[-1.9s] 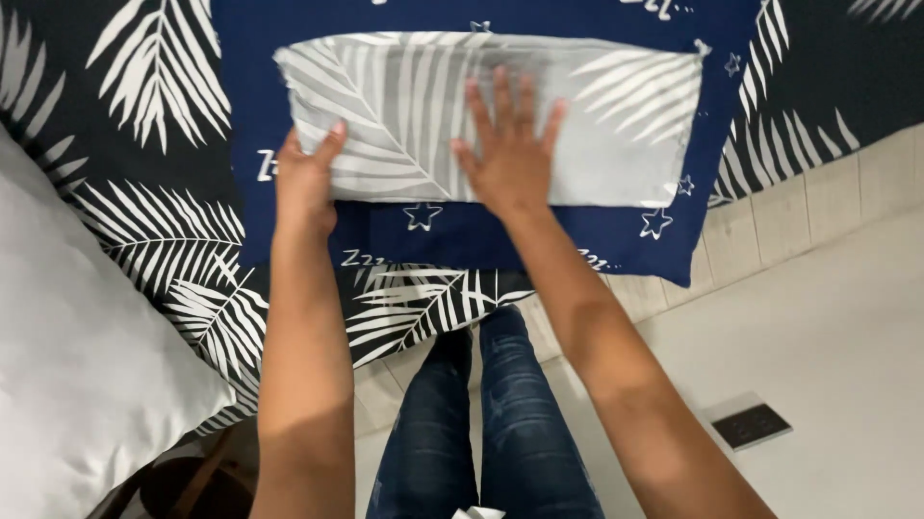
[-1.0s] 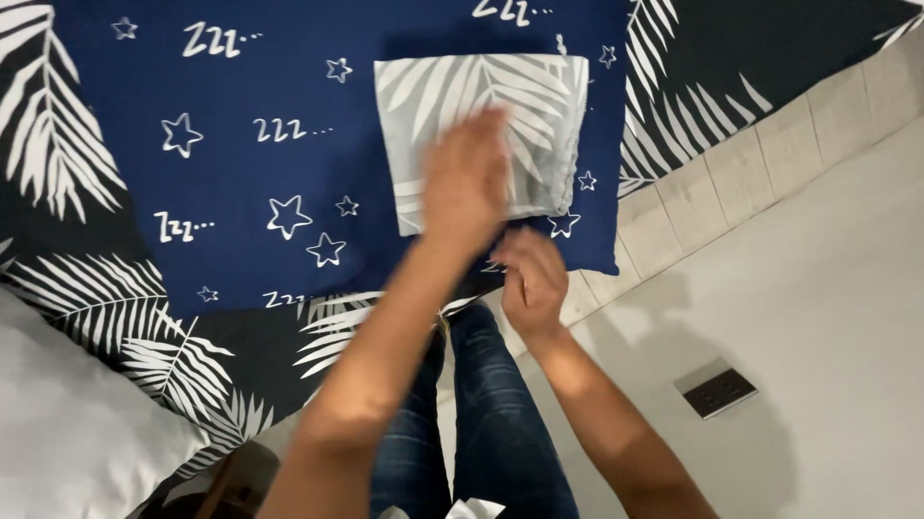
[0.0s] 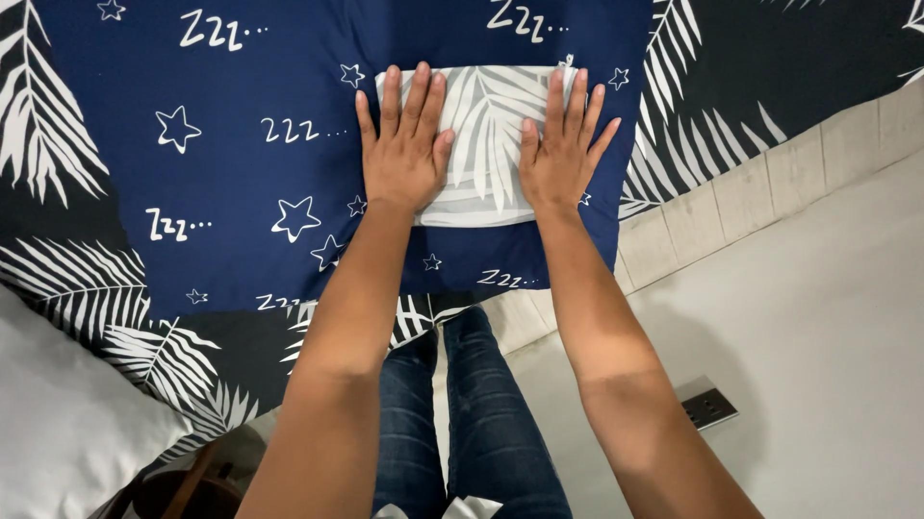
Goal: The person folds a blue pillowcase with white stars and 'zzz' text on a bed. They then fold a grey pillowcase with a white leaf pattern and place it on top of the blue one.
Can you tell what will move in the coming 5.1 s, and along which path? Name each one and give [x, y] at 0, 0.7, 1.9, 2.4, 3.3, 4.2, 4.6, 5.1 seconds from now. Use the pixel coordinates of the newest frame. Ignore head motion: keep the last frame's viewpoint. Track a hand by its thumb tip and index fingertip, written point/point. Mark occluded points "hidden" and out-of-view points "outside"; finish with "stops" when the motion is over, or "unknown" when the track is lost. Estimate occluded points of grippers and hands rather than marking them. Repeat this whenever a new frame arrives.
grey pillowcase with white leaf pattern: [479, 144] [474, 153] [326, 144] [326, 148] [235, 307] [229, 444] [283, 457] outside
left hand: [449, 130]/[439, 77] [406, 180]/[355, 152] [309, 128]/[293, 69] [250, 118]/[195, 79] [361, 344]/[319, 266] outside/[329, 494] outside/[173, 447] outside
right hand: [524, 121]/[555, 76] [495, 167]/[532, 125] [415, 156]/[406, 147] [413, 158]/[405, 150] [262, 274]/[241, 212] [303, 373]/[257, 323] [374, 371]/[323, 330] [306, 471]/[168, 458]

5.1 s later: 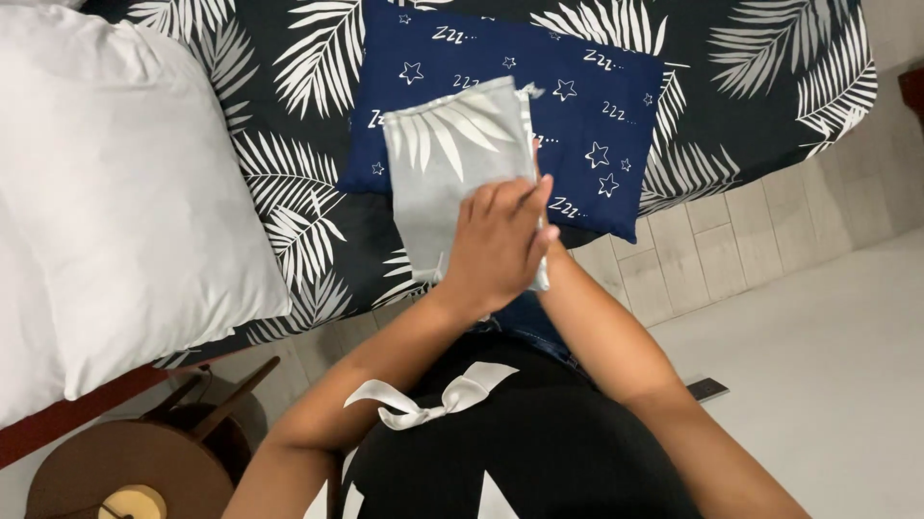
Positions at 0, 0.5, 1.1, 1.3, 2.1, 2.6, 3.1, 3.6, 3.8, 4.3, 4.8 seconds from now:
grey pillowcase with white leaf pattern: [465, 185] [460, 209] [479, 183] [486, 191] [462, 166] [469, 169] [469, 170] [484, 150] [481, 142] [478, 148] [500, 149]
left hand: [547, 235]/[546, 182] [533, 208]/[513, 146] [509, 197]/[504, 140] [441, 142]/[419, 91] [418, 157]/[407, 130] [425, 155]/[417, 145] [429, 168]/[423, 148] [550, 249]/[541, 188] [538, 211]/[534, 144] [551, 219]/[552, 157] [537, 195]/[517, 168]
right hand: [534, 142]/[466, 132] [548, 181]/[514, 129] [561, 138]/[492, 124] [562, 138]/[489, 128] [506, 170]/[506, 137] [515, 147]/[505, 140] [515, 146]/[505, 131] [526, 133]/[481, 124] [529, 136]/[483, 129] stops

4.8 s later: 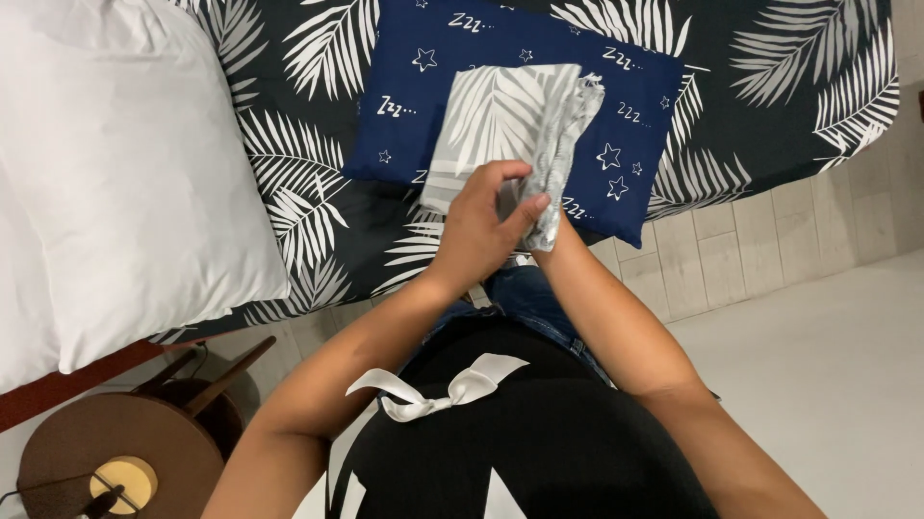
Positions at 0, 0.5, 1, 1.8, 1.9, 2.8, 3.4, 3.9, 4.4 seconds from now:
grey pillowcase with white leaf pattern: [508, 148] [505, 156] [489, 152] [477, 199] [480, 212] [655, 197] [736, 181] [674, 136] [636, 141]
left hand: [543, 199]/[524, 170] [507, 177]/[506, 179] [531, 220]/[540, 175] [397, 148]/[449, 149] [409, 170]/[445, 181] [632, 204]/[627, 174] [699, 177]/[688, 173] [620, 146]/[615, 140] [568, 147]/[604, 130]
right hand: [542, 135]/[495, 131] [526, 157]/[496, 165] [521, 160]/[486, 146] [534, 194]/[510, 201] [523, 216]/[514, 197] [706, 199]/[664, 195] [829, 154]/[752, 148] [837, 166]/[748, 142] [715, 159]/[683, 136]

